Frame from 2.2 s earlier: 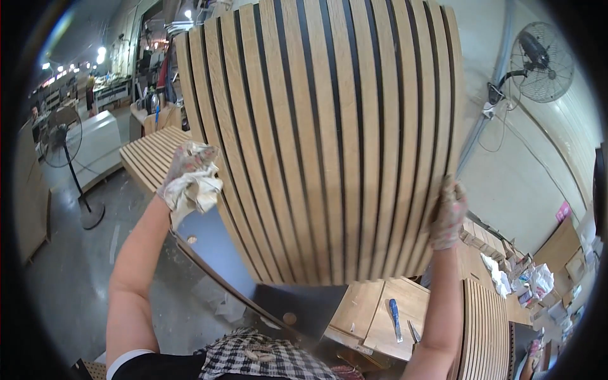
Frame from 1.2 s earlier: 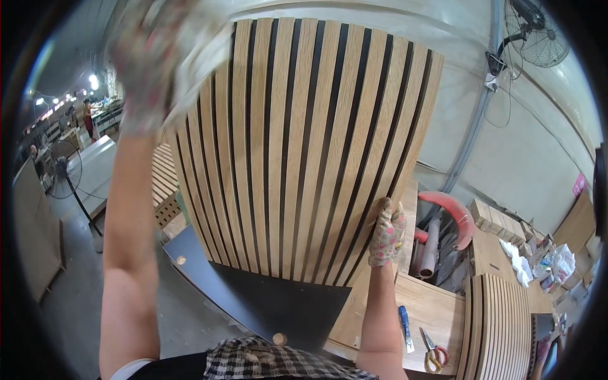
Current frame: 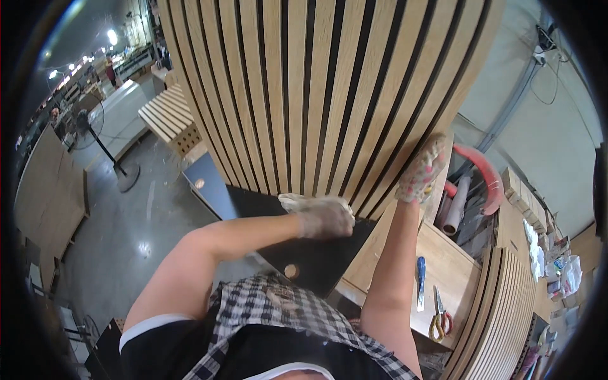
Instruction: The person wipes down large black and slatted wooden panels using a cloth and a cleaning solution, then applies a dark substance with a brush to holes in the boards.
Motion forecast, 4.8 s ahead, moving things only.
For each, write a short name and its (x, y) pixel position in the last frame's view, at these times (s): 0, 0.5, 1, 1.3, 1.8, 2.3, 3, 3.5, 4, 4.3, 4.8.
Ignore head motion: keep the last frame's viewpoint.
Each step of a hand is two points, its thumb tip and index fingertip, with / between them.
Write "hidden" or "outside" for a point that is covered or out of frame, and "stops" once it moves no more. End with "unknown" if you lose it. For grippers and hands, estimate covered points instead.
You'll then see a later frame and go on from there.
slatted wooden panel with black back: (318, 95) (303, 114) (329, 110) (330, 113) (333, 96) (326, 84) (297, 55) (303, 54) (271, 44) (274, 55) (287, 64)
off-white wiping cloth: (309, 203) (317, 221) (303, 178) (290, 162) (219, 173) (205, 178) (191, 145) (201, 171) (190, 132) (209, 188) (213, 191)
left hand: (342, 212)/(352, 209) (332, 209)/(345, 200) (285, 167)/(295, 154) (278, 158)/(286, 143) (199, 162)/(197, 153) (209, 164)/(204, 152) (202, 91)/(202, 80) (214, 124)/(214, 116) (202, 78)/(199, 82) (226, 152)/(226, 146) (230, 156)/(234, 146)
right hand: (432, 148)/(425, 140) (436, 134)/(429, 122) (432, 129)/(438, 118) (434, 118)/(426, 111) (435, 124)/(435, 115) (438, 114)/(430, 112) (442, 133)/(449, 120) (424, 154)/(410, 149) (491, 31)/(495, 30) (506, 12)/(503, 9) (507, 25)/(493, 26)

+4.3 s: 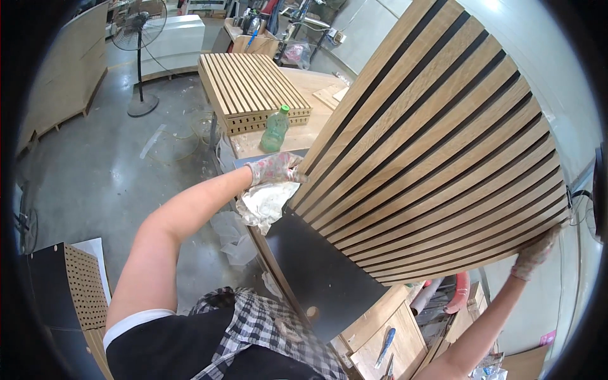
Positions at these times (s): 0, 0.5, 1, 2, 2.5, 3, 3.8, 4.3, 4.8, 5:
slatted wooden panel with black back: (432, 161) (427, 168) (436, 179) (213, 80) (239, 78) (244, 77) (240, 84) (235, 54) (233, 84) (243, 95)
off-white wiping cloth: (266, 202) (267, 206) (254, 191) (132, 85) (171, 75) (180, 75) (191, 75) (209, 46) (274, 87) (236, 80)
left hand: (307, 183)/(303, 172) (307, 188)/(310, 176) (301, 164)/(299, 139) (147, 58)/(158, 47) (180, 61)/(190, 53) (198, 62)/(209, 58) (198, 66)/(210, 62) (215, 34)/(219, 29) (204, 51)/(207, 50) (211, 61)/(211, 63)
right hand: (559, 229)/(558, 215) (553, 231)/(545, 217) (556, 245)/(548, 233) (376, 137)/(371, 135) (348, 113)/(344, 116) (343, 109)/(339, 114) (333, 112)/(325, 114) (250, 43)/(268, 47) (262, 95)/(276, 83) (233, 86)/(240, 78)

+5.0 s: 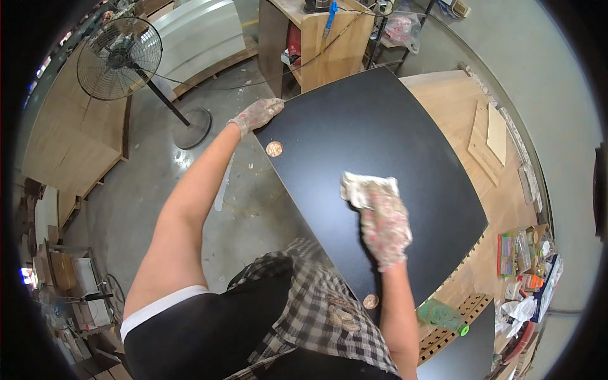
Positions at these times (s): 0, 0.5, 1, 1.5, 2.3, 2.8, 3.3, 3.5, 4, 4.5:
slatted wooden panel with black back: (371, 180) (365, 165) (377, 160) (381, 168) (378, 167) (382, 173) (378, 156) (381, 156) (379, 149) (369, 139)
off-white wiping cloth: (369, 190) (422, 140) (472, 192) (464, 174) (443, 147) (475, 221) (458, 175) (469, 188) (471, 189) (403, 99)
left hand: (282, 108)/(282, 104) (290, 117)/(295, 108) (286, 128)/(300, 115) (282, 125)/(293, 114) (280, 113)/(290, 105) (279, 121)/(293, 112) (281, 124)/(292, 114) (282, 124)/(294, 113) (285, 122)/(298, 112) (288, 119)/(302, 108)
right hand: (366, 211)/(376, 186) (410, 138)/(416, 129) (477, 177)/(473, 183) (457, 166)/(462, 168) (439, 148)/(449, 144) (478, 210)/(485, 214) (453, 173)/(458, 170) (464, 183)/(469, 180) (472, 185)/(474, 183) (397, 99)/(397, 91)

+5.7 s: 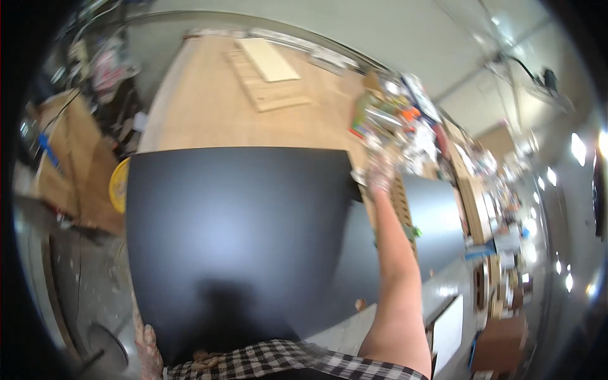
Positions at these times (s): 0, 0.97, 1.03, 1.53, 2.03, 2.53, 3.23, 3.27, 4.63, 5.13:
slatted wooden panel with black back: (247, 247) (240, 237) (242, 242) (244, 247) (228, 253) (234, 255) (240, 246) (239, 247) (235, 248) (243, 250)
off-white wiping cloth: (369, 171) (340, 193) (318, 172) (180, 301) (265, 312) (297, 354) (368, 282) (373, 281) (252, 324) (323, 334)
left hand: (141, 328)/(135, 307) (143, 321)/(134, 299) (146, 322)/(137, 298) (134, 329)/(118, 304) (163, 320)/(147, 295) (160, 319)/(148, 292) (146, 310)/(139, 292) (145, 310)/(138, 292) (146, 317)/(135, 302) (142, 315)/(135, 298)
right hand: (374, 158)/(373, 150) (309, 185)/(315, 171) (285, 167)/(291, 153) (196, 343)/(175, 338) (255, 326)/(241, 315) (300, 349)/(294, 333) (363, 281)/(364, 268) (372, 277)/(373, 265) (239, 328)/(210, 326) (301, 359)/(283, 364)

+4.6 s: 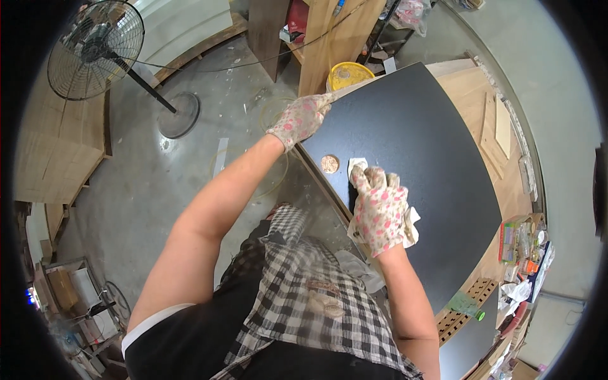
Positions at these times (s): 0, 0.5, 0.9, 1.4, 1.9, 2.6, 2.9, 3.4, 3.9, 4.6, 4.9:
slatted wooden panel with black back: (409, 176) (402, 185) (408, 181) (409, 168) (416, 187) (405, 179) (445, 203) stops
off-white wiping cloth: (382, 204) (399, 269) (394, 228) (432, 287) (417, 312) (447, 284) (437, 320) (458, 206) (483, 191) (416, 334) (456, 352)
left hand: (327, 107)/(334, 95) (331, 102)/(341, 93) (331, 95)/(339, 88) (318, 82)/(325, 77) (314, 83)/(320, 79) (327, 82)/(325, 72) (446, 212)/(454, 189) (482, 215)/(495, 195) (494, 200)/(496, 188) (424, 345)/(440, 340) (466, 361)/(478, 355)
right hand: (368, 195)/(361, 166) (365, 267)/(354, 250) (397, 225)/(401, 214) (434, 285)/(446, 272) (429, 310)/(439, 306) (448, 288)/(460, 274) (441, 319)/(454, 307) (444, 356)/(445, 346) (426, 364)/(425, 357) (425, 378)/(425, 373) outside/(435, 377)

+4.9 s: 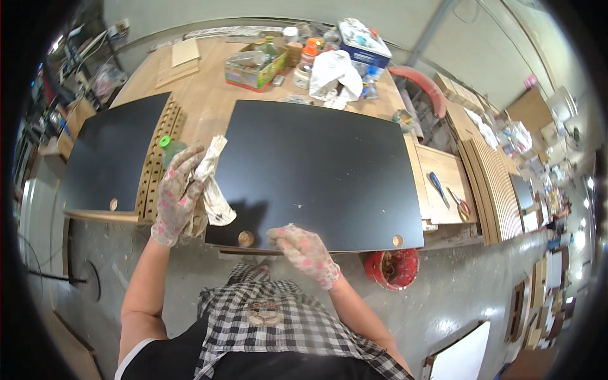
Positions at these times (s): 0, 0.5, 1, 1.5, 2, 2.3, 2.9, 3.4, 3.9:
off-white wiping cloth: (211, 190) (316, 171) (289, 163) stops
clear plastic bag: (296, 99) (296, 99) (296, 99) (283, 103) (309, 103) (326, 114) (332, 111) (328, 153) (340, 213)
small cup of black paste: hidden hidden hidden hidden (310, 119) (328, 131) (325, 126) (324, 177) (249, 209)
left hand: (203, 180)/(205, 156) (312, 162)/(313, 133) (349, 151)/(352, 144) (356, 151)/(358, 145) (322, 127)/(303, 113) (340, 134)/(320, 120) (348, 129)/(321, 110) (335, 165)/(309, 152) (252, 213)/(244, 193)
right hand: (283, 240)/(276, 234) (385, 176)/(378, 172) (356, 101)/(352, 98) (281, 110)/(280, 98) (323, 106)/(300, 89) (303, 101)/(306, 98) (318, 128)/(320, 125) (308, 91)/(308, 88) (307, 155)/(299, 144)

